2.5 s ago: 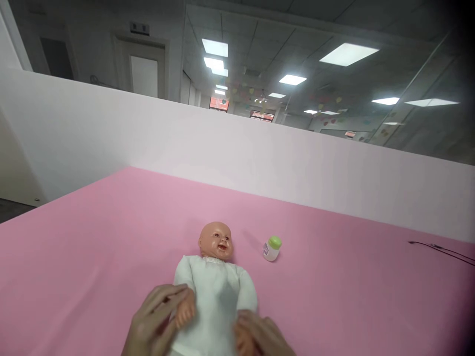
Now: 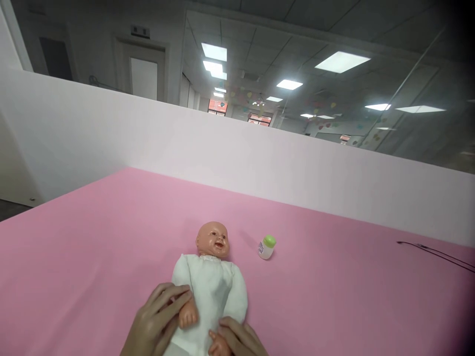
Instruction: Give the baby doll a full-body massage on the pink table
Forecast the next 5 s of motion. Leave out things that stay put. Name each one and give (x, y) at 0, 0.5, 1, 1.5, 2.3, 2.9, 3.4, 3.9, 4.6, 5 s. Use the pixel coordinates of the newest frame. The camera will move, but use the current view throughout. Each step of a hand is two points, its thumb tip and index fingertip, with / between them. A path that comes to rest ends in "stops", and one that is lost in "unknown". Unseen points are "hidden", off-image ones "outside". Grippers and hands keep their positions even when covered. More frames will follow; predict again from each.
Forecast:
baby doll in white outfit: (209, 300) (205, 309) (206, 323) (206, 323) (206, 323) (205, 310) stops
left hand: (180, 311)/(191, 296) (132, 273)/(125, 265) (173, 258)/(172, 242) (255, 222)/(265, 235) (241, 240)/(253, 237) (184, 282)/(181, 259) (191, 281)/(186, 259) (194, 284)/(192, 260) (147, 261)/(142, 251) (183, 228)/(187, 233)

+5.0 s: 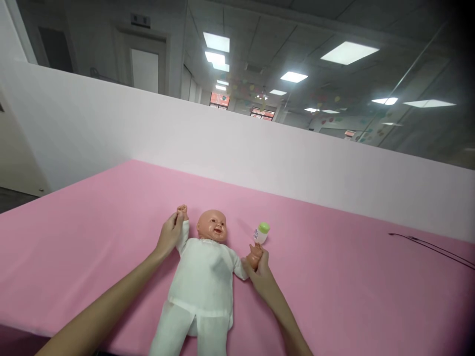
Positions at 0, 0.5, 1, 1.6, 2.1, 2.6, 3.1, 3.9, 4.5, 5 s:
left hand: (184, 212)/(187, 218) (187, 224)/(180, 239) (174, 261)/(182, 251) (188, 226)/(179, 238) (172, 264)/(178, 260) (187, 235)/(188, 234) (185, 242)/(187, 239) (180, 254)/(183, 250) (186, 235)/(189, 231) (184, 247)/(186, 243)
right hand: (245, 254)/(252, 243) (233, 236)/(235, 236) (241, 287)/(233, 269) (234, 242)/(231, 238) (237, 284)/(230, 277) (234, 259)/(231, 248) (233, 263)/(230, 254) (234, 278)/(230, 272) (235, 263)/(232, 251) (233, 270)/(231, 259)

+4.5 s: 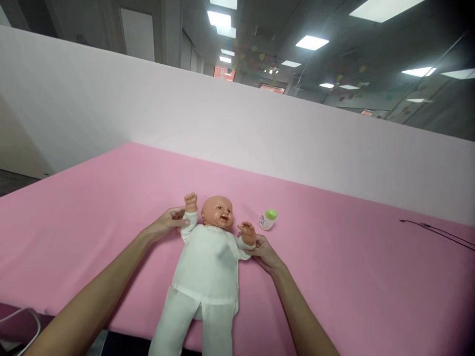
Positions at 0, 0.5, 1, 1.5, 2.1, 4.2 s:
left hand: (190, 222)/(194, 218) (188, 235)/(190, 230) (191, 222)/(194, 221) (188, 224)/(192, 215) (171, 210)/(166, 196) (249, 210)/(261, 209)
right hand: (242, 251)/(239, 238) (241, 258)/(238, 246) (241, 249)/(239, 239) (241, 257)/(237, 242) (269, 242)/(278, 234) (251, 247)/(262, 218)

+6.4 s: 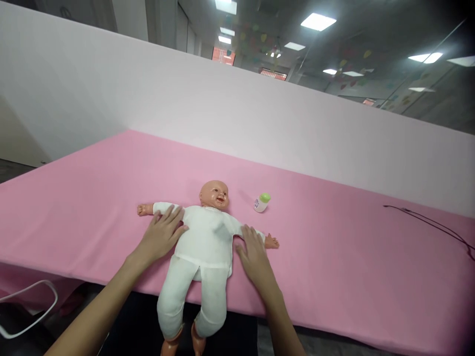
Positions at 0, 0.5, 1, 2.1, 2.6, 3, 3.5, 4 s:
left hand: (184, 225)/(186, 211) (159, 213)/(158, 205) (192, 186)/(188, 195) (187, 212)/(188, 205) (186, 201)/(184, 189) (189, 205)/(188, 196) (191, 206)/(189, 202) unknown
right hand: (235, 241)/(239, 227) (259, 240)/(271, 238) (246, 206)/(242, 205) (242, 229)/(237, 221) (240, 222)/(238, 216) (244, 218)/(238, 214) (242, 227)/(237, 220) (248, 254)/(242, 240)

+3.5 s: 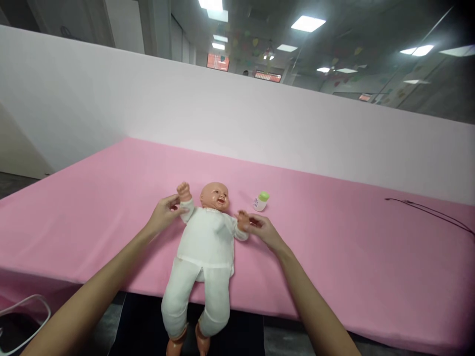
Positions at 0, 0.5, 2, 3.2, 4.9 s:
right hand: (241, 226)/(237, 219) (249, 253)/(242, 239) (241, 207)/(238, 215) (270, 240)/(274, 238) (232, 215)/(241, 190)

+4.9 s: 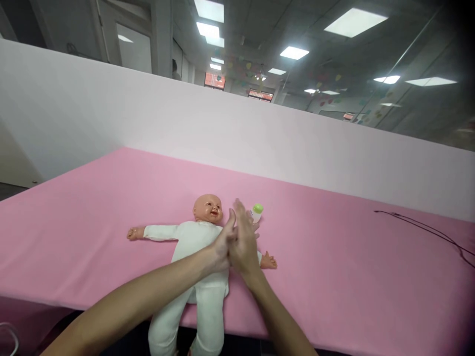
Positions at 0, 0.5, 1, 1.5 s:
left hand: (232, 204)/(257, 211) (223, 250)/(220, 224) (195, 271)/(193, 240) (190, 266)/(187, 239)
right hand: (225, 228)/(235, 203) (211, 248)/(208, 228) (210, 258)/(217, 238) (212, 256)/(221, 240)

